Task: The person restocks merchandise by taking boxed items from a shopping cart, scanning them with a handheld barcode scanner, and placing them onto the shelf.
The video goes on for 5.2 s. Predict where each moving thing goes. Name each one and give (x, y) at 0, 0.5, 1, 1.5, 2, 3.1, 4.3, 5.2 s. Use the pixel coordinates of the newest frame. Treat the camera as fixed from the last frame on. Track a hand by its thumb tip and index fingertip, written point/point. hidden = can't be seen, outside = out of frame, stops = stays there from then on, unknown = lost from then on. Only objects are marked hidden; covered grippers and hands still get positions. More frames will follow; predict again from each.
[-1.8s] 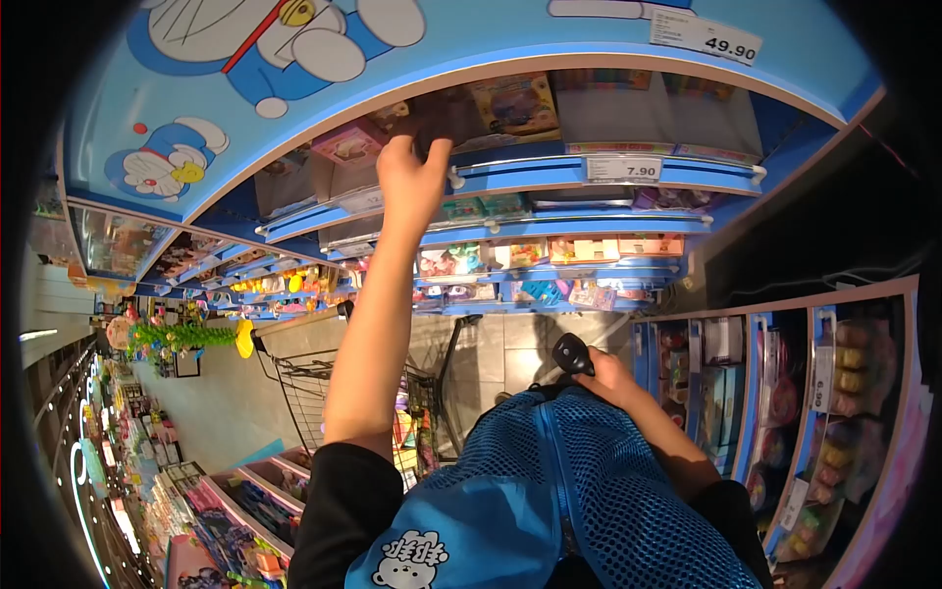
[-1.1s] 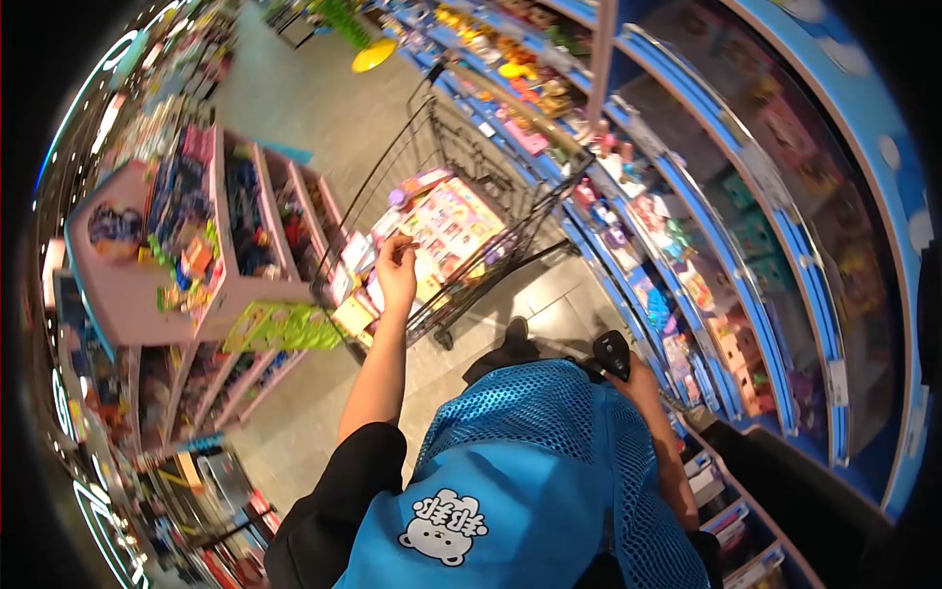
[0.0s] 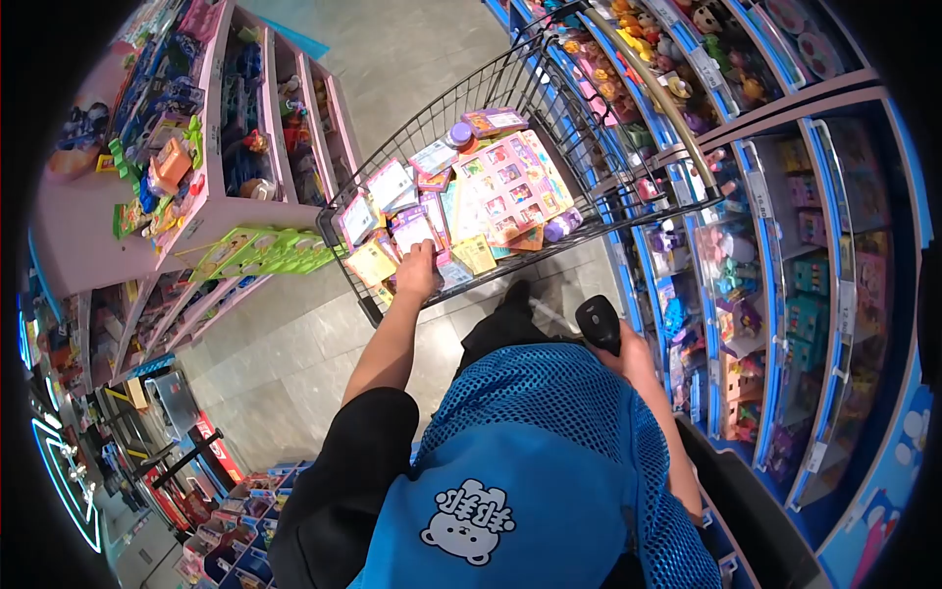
black handheld barcode scanner: (599, 324) (590, 322) (595, 320) (611, 328) (619, 331) (664, 367) (702, 415) (701, 426)
small pink toy box: (450, 271) (446, 269) (471, 249) (516, 348) (519, 334) (629, 287) (753, 342) (860, 406)
left hand: (428, 271)/(430, 250) (430, 282)/(429, 258) (462, 240)/(473, 229) (520, 327)/(553, 326) (526, 336)/(552, 311) (641, 294)/(646, 266) (763, 356)/(774, 333) (860, 424)/(873, 433)
right hand: (592, 348)/(606, 327) (583, 347)/(597, 327) (585, 343)/(599, 322) (599, 350)/(612, 333) (605, 355)/(620, 334) (646, 388)/(665, 364) (685, 431)/(703, 413) (682, 440)/(698, 429)

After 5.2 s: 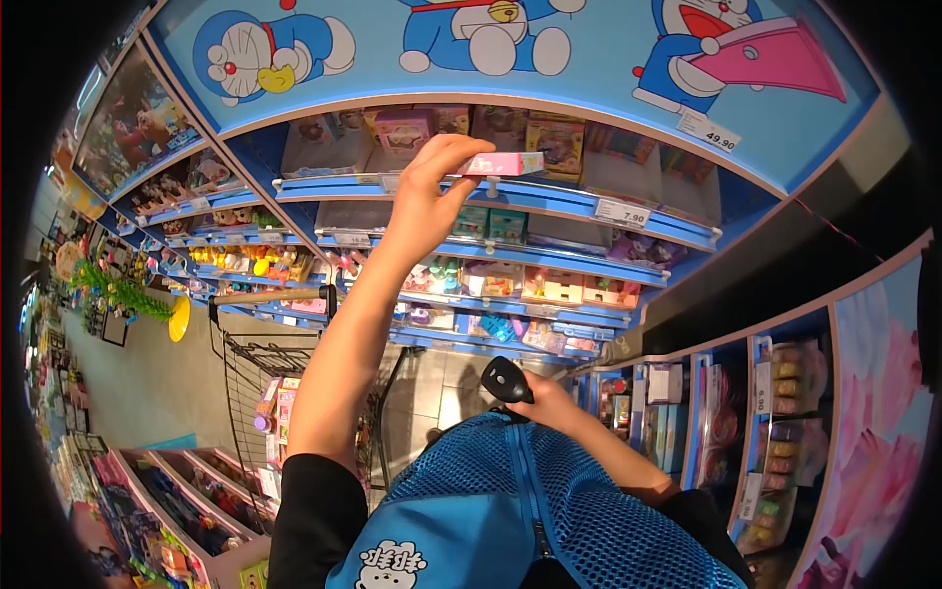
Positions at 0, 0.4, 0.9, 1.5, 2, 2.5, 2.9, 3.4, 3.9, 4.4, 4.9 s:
black handheld barcode scanner: (506, 380) (516, 379) (527, 370) (528, 364) (526, 363) (525, 365) (529, 366) (537, 370) (538, 365) stops
small pink toy box: (500, 163) (543, 143) (555, 150) (552, 150) (556, 151) (557, 150) (567, 156) (562, 153) stops
left hand: (473, 182)/(489, 149) (524, 159)/(535, 131) (528, 160)/(520, 147) (525, 156)/(518, 139) (549, 148)/(546, 121) (554, 151)/(552, 126) (562, 157)/(575, 117) (568, 160)/(556, 137) (561, 160)/(555, 146) (541, 151)/(522, 129) (542, 171)/(541, 163)
right hand: (507, 407)/(512, 383) (517, 404)/(522, 383) (529, 394)/(534, 374) (532, 389)/(536, 370) (529, 387)/(534, 368) (527, 389)/(531, 370) (533, 389)/(536, 371) (540, 394)/(544, 375) (542, 388)/(545, 370) stops

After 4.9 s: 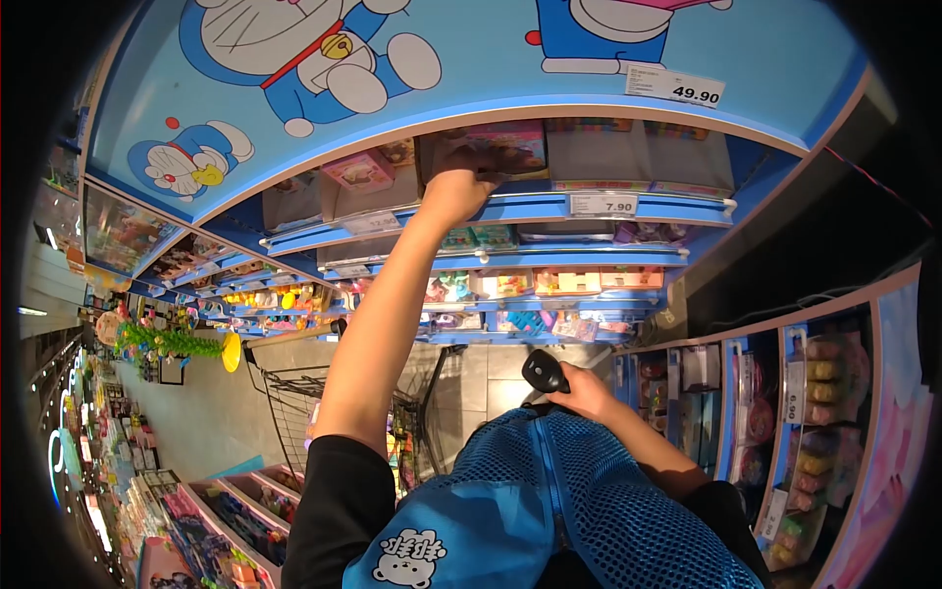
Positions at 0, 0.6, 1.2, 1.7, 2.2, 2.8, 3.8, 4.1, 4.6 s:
black handheld barcode scanner: (545, 371) (541, 373) (537, 376) (513, 391) (463, 423) (431, 448) (403, 457) (391, 463) (385, 461)
small pink toy box: (509, 152) (508, 168) (503, 178) stops
small yellow toy box: hidden hidden hidden hidden hidden (387, 478) (354, 478) (329, 473) (358, 453)
left hand: (501, 176)/(499, 165) (494, 192)/(487, 190) (485, 215)/(483, 194) (427, 354)/(428, 327) (343, 483)/(336, 476) (393, 503)/(388, 504) (348, 486)/(346, 483) (319, 481)/(322, 477) (349, 463)/(347, 453)
right hand: (549, 397)/(555, 375) (545, 399)/(552, 376) (541, 400)/(546, 377) (519, 414)/(524, 391) (475, 441)/(467, 418) (444, 462)/(435, 443) (414, 472)/(406, 453) (404, 477)/(393, 460) (399, 476)/(384, 456)

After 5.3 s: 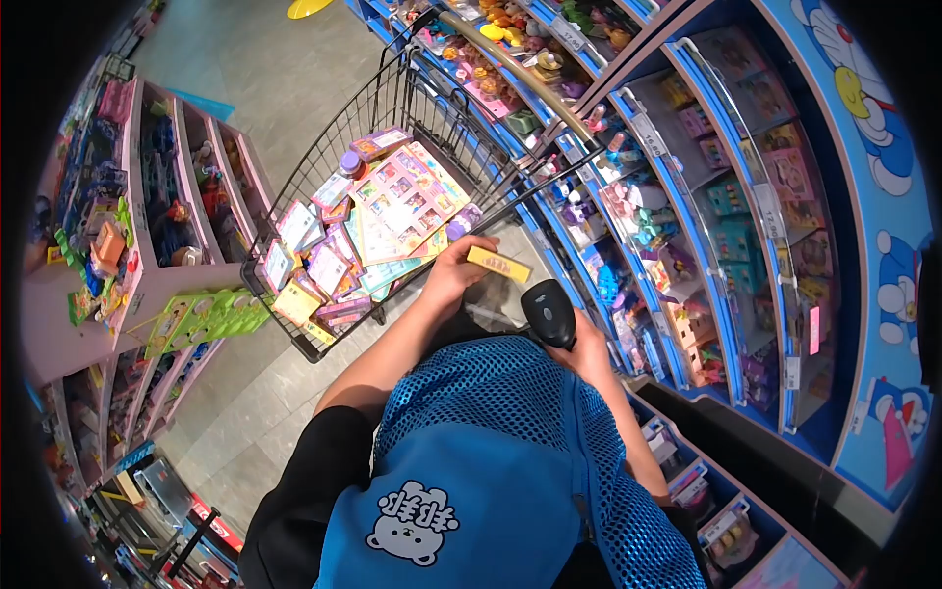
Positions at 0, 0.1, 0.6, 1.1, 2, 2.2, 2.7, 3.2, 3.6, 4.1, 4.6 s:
black handheld barcode scanner: (549, 314) (562, 308) (578, 309) (597, 316) (645, 348) (653, 359) (670, 379) stops
small yellow toy box: (499, 265) (505, 267) (537, 322) (549, 323) (682, 280) (718, 329) (773, 359) (820, 328) (826, 341) (829, 326) (819, 317)
left hand: (487, 274)/(493, 250) (492, 283)/(500, 253) (516, 288)/(552, 284) (546, 327)/(550, 298) (681, 278)/(691, 253) (720, 325)/(750, 303) (790, 361)/(797, 326) (824, 335)/(816, 307) (831, 351)/(821, 310) (829, 322)/(822, 306) (813, 295)/(819, 285)
right hand: (547, 340)/(557, 302) (553, 333)/(567, 299) (563, 331)/(576, 305) (581, 334)/(595, 312) (630, 372)/(642, 347) (639, 380)/(651, 358) (653, 398)/(668, 377) (659, 399)/(673, 382) stops

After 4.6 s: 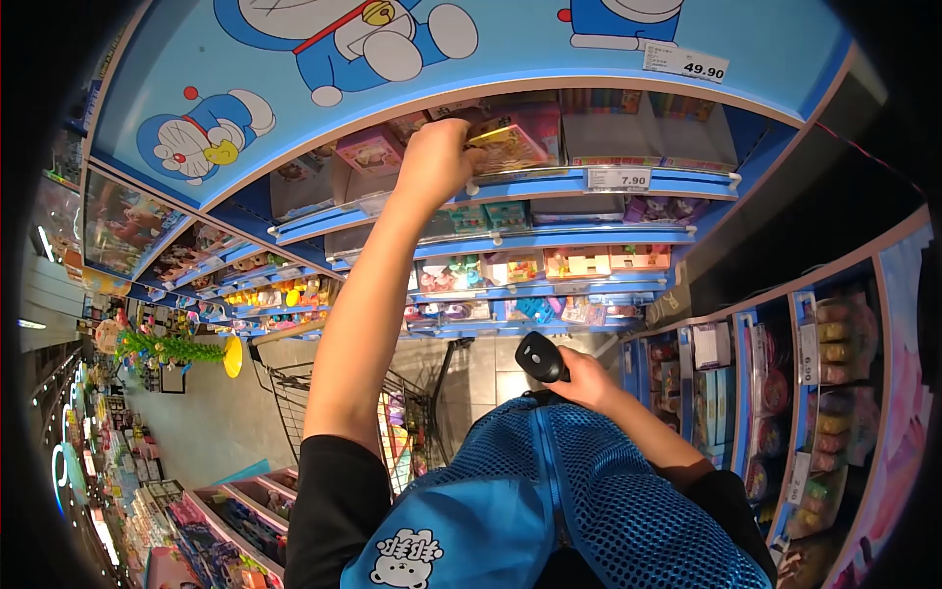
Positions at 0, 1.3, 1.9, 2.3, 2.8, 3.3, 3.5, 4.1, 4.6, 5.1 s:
black handheld barcode scanner: (542, 358) (540, 352) (541, 357) (529, 367) (489, 403) (434, 447) (417, 453) (411, 455) (387, 458) (367, 469)
small yellow toy box: (505, 146) (526, 149) stops
small purple toy box: (369, 502) (369, 502) (369, 502) (369, 502) (369, 502) (369, 502) (369, 502) (366, 500) (336, 492) (332, 481)
left hand: (476, 154)/(465, 142) (518, 170)/(490, 169) (516, 180)/(486, 166) (496, 207)/(485, 163) (320, 423)/(318, 414) (403, 525)/(400, 527) (393, 525)/(388, 525) (380, 494)/(348, 496) (322, 498)/(330, 484) (308, 495)/(322, 460)
right hand: (547, 380)/(550, 360) (547, 375)/(548, 351) (547, 381)/(550, 357) (537, 393)/(539, 370) (497, 423)/(489, 398) (450, 460)/(432, 446) (433, 468)/(415, 450) (425, 469)/(409, 451) (401, 471)/(384, 455) (383, 483)/(362, 467)

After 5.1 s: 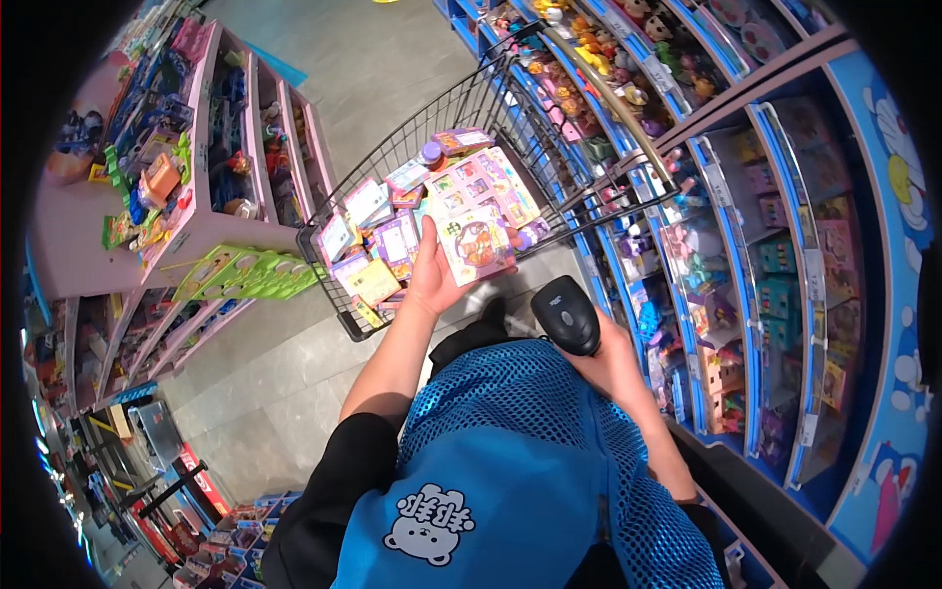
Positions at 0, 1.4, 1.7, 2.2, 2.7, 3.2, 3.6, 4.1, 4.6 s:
black handheld barcode scanner: (567, 315) (595, 317) (629, 328) (664, 356) (697, 386) (711, 398) (710, 404) (712, 407) (711, 398)
small purple toy box: (477, 244) (549, 325) (577, 330) (608, 334) (655, 372) (817, 313) (858, 352) (845, 327) (848, 338)
left hand: (422, 213)/(489, 208) (552, 321)/(566, 304) (582, 327)/(603, 294) (615, 328)/(624, 299) (662, 363)/(674, 350) (809, 309)/(822, 291) (854, 339)/(867, 331) (853, 317)/(858, 304) (839, 321)/(857, 335)
right hand: (561, 347)/(567, 308) (574, 340)/(600, 312) (602, 343)/(631, 322) (639, 372)/(666, 349) (675, 401)/(703, 380) (692, 411)/(715, 392) (693, 419)/(705, 409) (698, 423)/(708, 413) (698, 413)/(708, 403)

